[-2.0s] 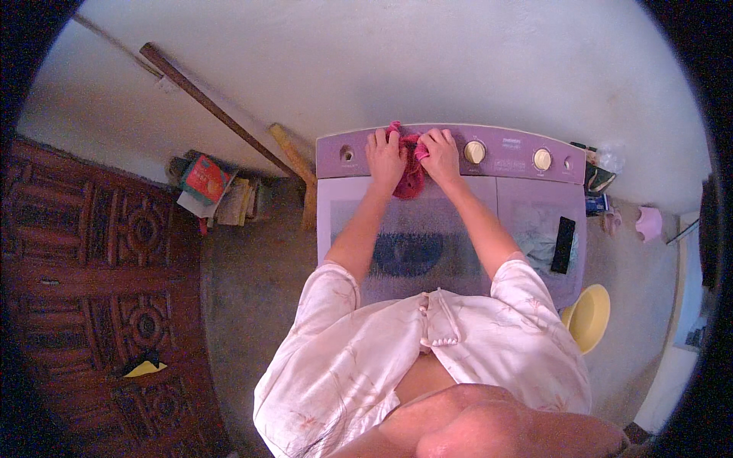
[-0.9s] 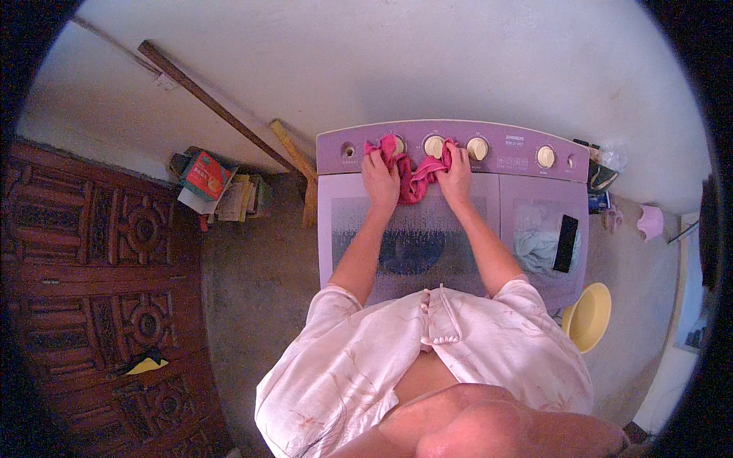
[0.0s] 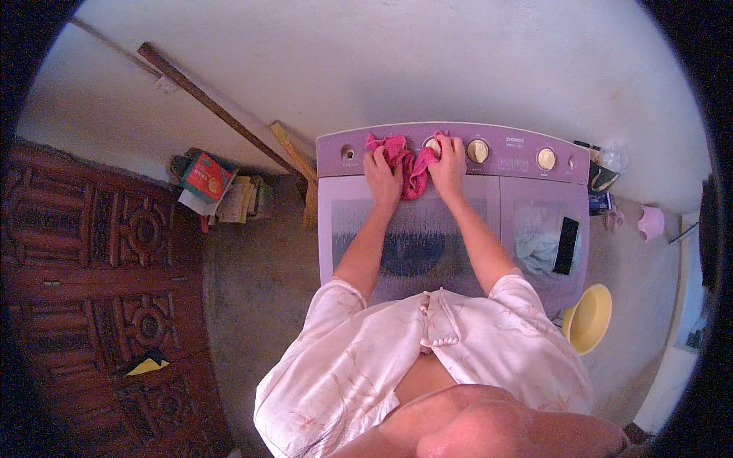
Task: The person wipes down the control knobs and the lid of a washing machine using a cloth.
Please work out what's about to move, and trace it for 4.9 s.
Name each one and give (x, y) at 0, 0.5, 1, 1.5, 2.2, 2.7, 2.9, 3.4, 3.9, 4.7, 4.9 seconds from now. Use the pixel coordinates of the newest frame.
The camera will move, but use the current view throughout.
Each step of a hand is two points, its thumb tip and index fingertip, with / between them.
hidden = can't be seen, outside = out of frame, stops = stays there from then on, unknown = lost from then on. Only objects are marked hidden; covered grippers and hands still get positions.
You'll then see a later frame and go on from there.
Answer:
left hand: (395, 160)/(379, 144) (400, 158)/(383, 143) (400, 157)/(382, 142) (402, 160)/(384, 144) (402, 156)/(384, 141) (402, 155)/(385, 140) (404, 144)/(391, 129) (401, 151)/(384, 138) (399, 156)/(384, 143) (402, 148)/(388, 132) (401, 146)/(390, 131)

